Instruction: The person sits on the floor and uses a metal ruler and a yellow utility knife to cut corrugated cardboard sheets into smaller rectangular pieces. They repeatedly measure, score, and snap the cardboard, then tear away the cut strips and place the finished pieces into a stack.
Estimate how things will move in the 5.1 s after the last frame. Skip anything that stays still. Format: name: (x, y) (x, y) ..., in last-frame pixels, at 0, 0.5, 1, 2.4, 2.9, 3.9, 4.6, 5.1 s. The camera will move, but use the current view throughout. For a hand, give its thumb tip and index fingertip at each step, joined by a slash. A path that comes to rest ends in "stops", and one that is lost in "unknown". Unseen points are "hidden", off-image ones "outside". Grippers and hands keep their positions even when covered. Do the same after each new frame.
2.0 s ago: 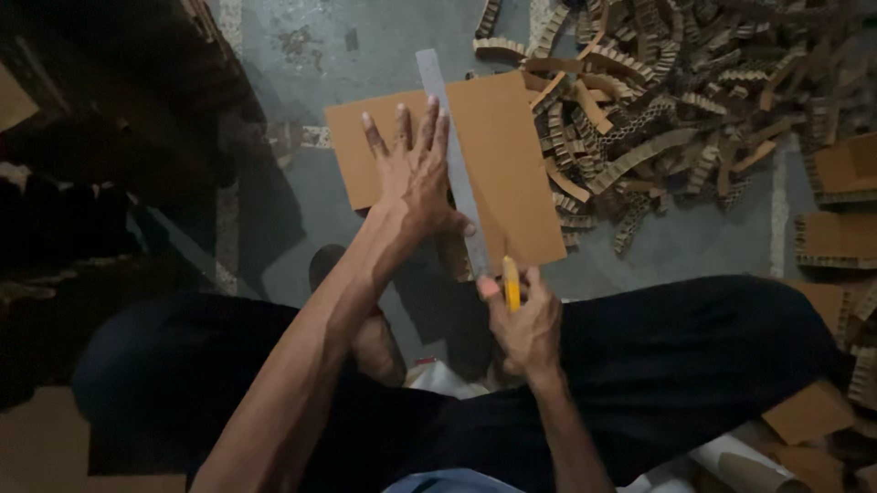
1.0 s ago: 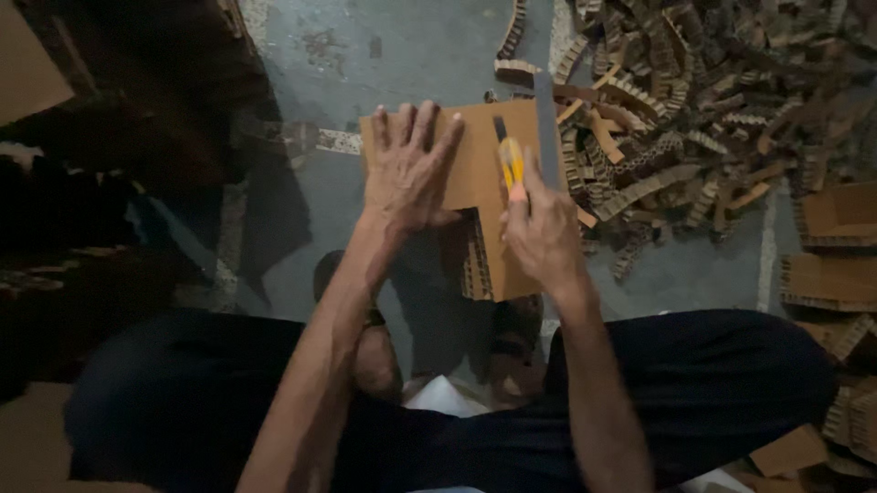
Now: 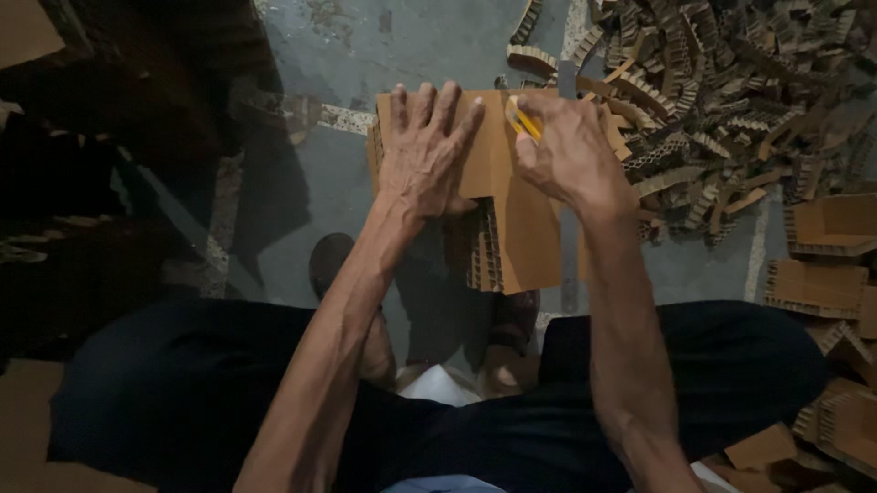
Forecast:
metal ruler: (569, 199) (569, 179) (571, 197) (567, 178) (566, 177) (573, 171) (578, 188) (581, 187)
yellow utility knife: (526, 123) (531, 202) (544, 317) (502, 161) (495, 136) (505, 179) (563, 286) (596, 327)
L-shaped honeycomb cardboard sheet: (489, 167) (490, 170) (496, 170) (490, 166) (481, 165) (491, 166) (505, 165) (490, 142)
left hand: (465, 211)/(479, 98) (462, 210)/(477, 105) (458, 194)/(483, 97) (455, 208)/(454, 91) (462, 205)/(456, 89) (458, 199)/(462, 88) (465, 221)/(458, 86) (491, 208)/(438, 82)
right hand: (535, 137)/(529, 96) (534, 214)/(524, 175) (537, 327)/(533, 279) (498, 171)/(514, 127) (497, 153)/(505, 113) (505, 194)/(506, 159) (553, 297)/(567, 272) (575, 298)/(584, 299)

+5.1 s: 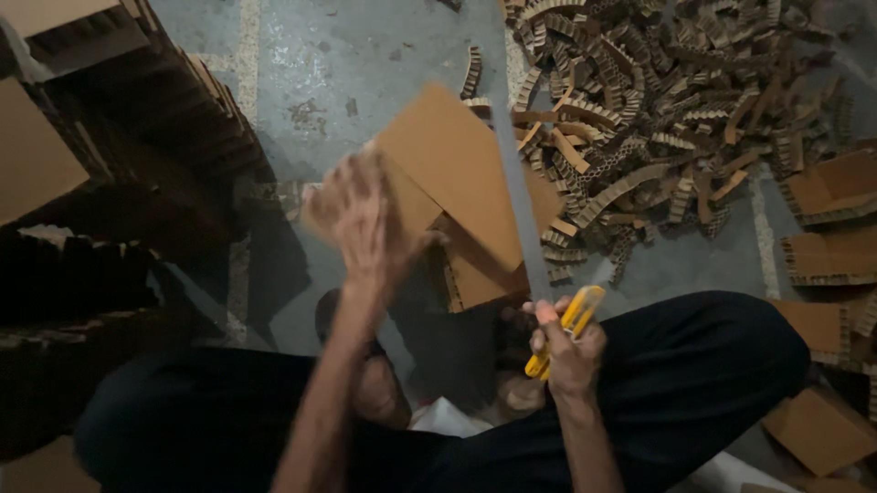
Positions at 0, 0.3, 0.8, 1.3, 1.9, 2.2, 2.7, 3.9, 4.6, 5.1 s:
metal ruler: (521, 205) (500, 206) (482, 198) (472, 170) (469, 151) (477, 183) (479, 206) (460, 221) stops
yellow utility knife: (567, 329) (540, 308) (494, 247) (443, 181) (435, 166) (446, 205) (454, 251) (479, 238) stops
L-shaped honeycomb cardboard sheet: (425, 185) (425, 200) (420, 210) (414, 212) (415, 211) (417, 212) (419, 211) (431, 214) stops
left hand: (445, 241)/(367, 148) (462, 302)/(365, 235) (453, 341)/(416, 226) (459, 339)/(418, 230) (462, 339)/(419, 229) (457, 332)/(421, 230) (453, 331)/(420, 230) (452, 234)/(410, 147) stops
right hand: (542, 306)/(551, 305) (513, 296)/(522, 286) (492, 258)/(507, 216) (441, 193)/(447, 159) (443, 178)/(432, 156) (452, 215)/(447, 210) (454, 266)/(451, 231) (464, 248)/(484, 226) (464, 249)/(478, 231) (465, 249)/(479, 231)

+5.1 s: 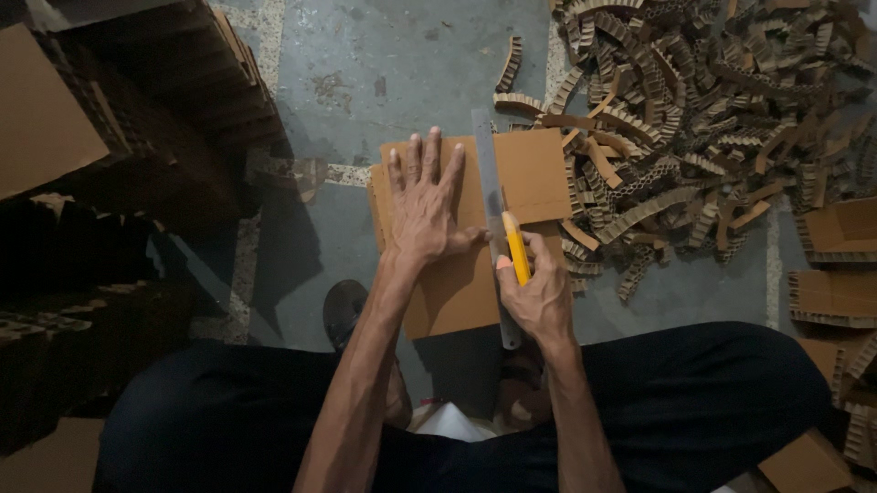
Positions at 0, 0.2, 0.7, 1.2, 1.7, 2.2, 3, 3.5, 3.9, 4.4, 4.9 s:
left hand: (483, 240)/(455, 145) (484, 241)/(459, 144) (486, 242)/(477, 160) (483, 241)/(478, 158) (481, 242)/(477, 159) (483, 241)/(478, 158) (489, 227)/(476, 158) (492, 231)/(441, 121) (493, 229)/(439, 122) (486, 228)/(439, 122) (490, 227)/(475, 141)

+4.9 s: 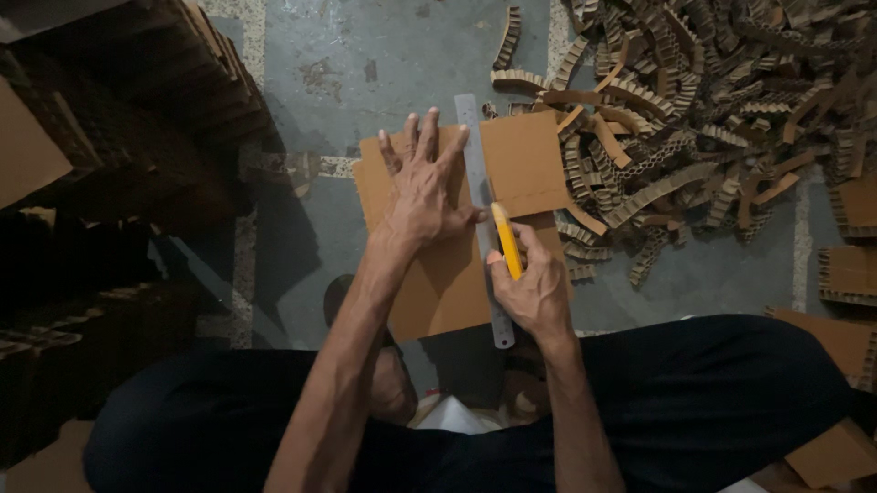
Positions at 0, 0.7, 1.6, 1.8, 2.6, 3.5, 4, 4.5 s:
metal ruler: (484, 220) (483, 224) (485, 228) (489, 230) (482, 232) (523, 183) (514, 169) (524, 221)
yellow utility knife: (507, 241) (521, 212) (495, 157) (504, 181) (514, 273) (503, 189) (496, 178) (494, 153)
L-shaped honeycomb cardboard sheet: (458, 210) (458, 210) (458, 210) (458, 210) (458, 210) (441, 218) stops
left hand: (482, 220)/(463, 129) (481, 225)/(460, 128) (474, 211)/(466, 133) (475, 206)/(471, 126) (478, 225)/(459, 131) (479, 348)/(450, 226) stops
right hand: (493, 252)/(508, 228) (506, 221)/(525, 189) (494, 177)/(506, 181) (500, 219)/(513, 212) (501, 285)/(519, 279) (498, 199)/(516, 162) (488, 184)/(504, 145) (494, 169)/(491, 137)

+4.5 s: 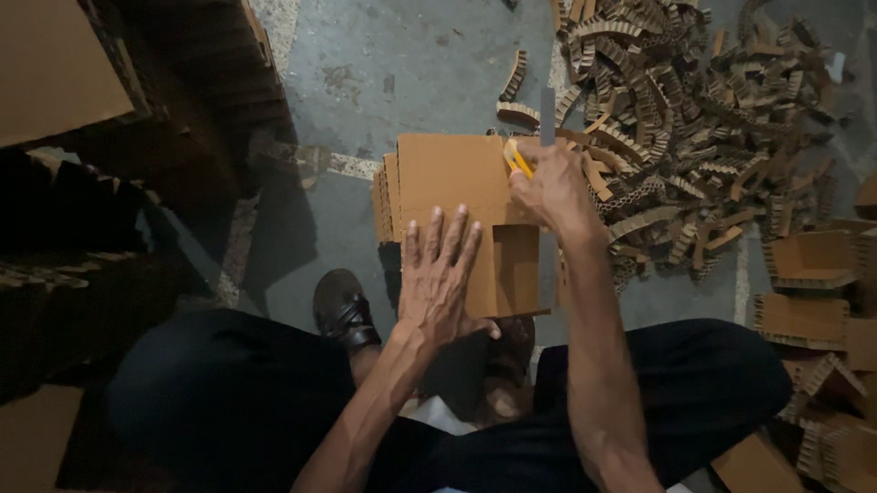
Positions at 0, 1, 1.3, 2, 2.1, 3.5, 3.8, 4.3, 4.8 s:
metal ruler: (548, 219) (549, 196) (549, 199) (583, 204) (583, 205) (588, 187) stops
yellow utility knife: (519, 160) (522, 222) (524, 226) (578, 264) (578, 262) (605, 274) stops
L-shaped honeycomb cardboard sheet: (470, 210) (471, 209) (472, 212) (485, 207) (483, 207) (472, 250) (456, 293) (458, 323) (486, 308)
narrow honeycomb cardboard strip: hidden hidden hidden hidden hidden hidden (487, 284) (514, 333) (531, 334)
left hand: (494, 338)/(474, 223) (489, 330)/(474, 223) (492, 329)/(474, 222) (472, 267)/(397, 218) (452, 275)/(388, 249) (420, 288)/(331, 213) (430, 290)/(406, 249) (465, 315)/(454, 289) (492, 335)/(448, 291)
right hand: (518, 174)/(515, 146) (528, 234)/(521, 199) (527, 238)/(526, 205) (535, 268)/(566, 251) (535, 269)/(566, 248) (603, 305)/(591, 273) (612, 283)/(586, 253) (547, 284)/(523, 264) (611, 308)/(599, 242)

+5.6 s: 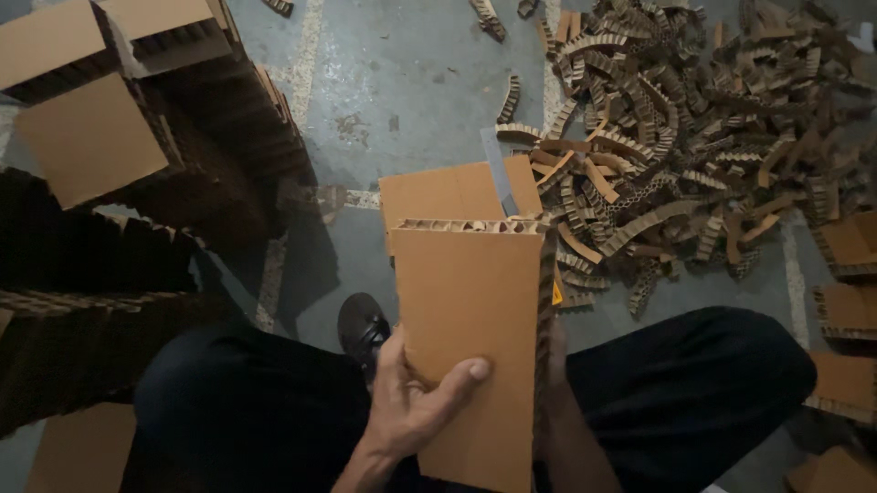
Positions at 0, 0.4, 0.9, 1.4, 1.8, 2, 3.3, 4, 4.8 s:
L-shaped honeycomb cardboard sheet: (470, 349) (449, 317) (477, 286) (495, 284) (515, 288) (533, 281) (459, 305) (504, 288) (504, 270)
narrow honeycomb cardboard strip: (545, 336) (524, 283) (483, 284) (524, 282) (570, 185) (530, 249) (485, 232) (770, 173) hidden
left hand: (479, 364)/(465, 327) (463, 345)/(446, 315) (467, 369)/(467, 295) (516, 349)/(490, 318) (528, 353)/(529, 306) (501, 347)/(512, 283) (436, 351)/(441, 314) (428, 353)/(441, 305) (498, 212)/(439, 81)
right hand: (550, 313)/(519, 307) (545, 316)/(517, 266) (497, 301)/(497, 246) (474, 319)/(522, 257) (556, 187)/(572, 241) (607, 242)/(589, 231) (536, 303)/(557, 262) (712, 250)/(666, 243) (542, 270)/(564, 202)

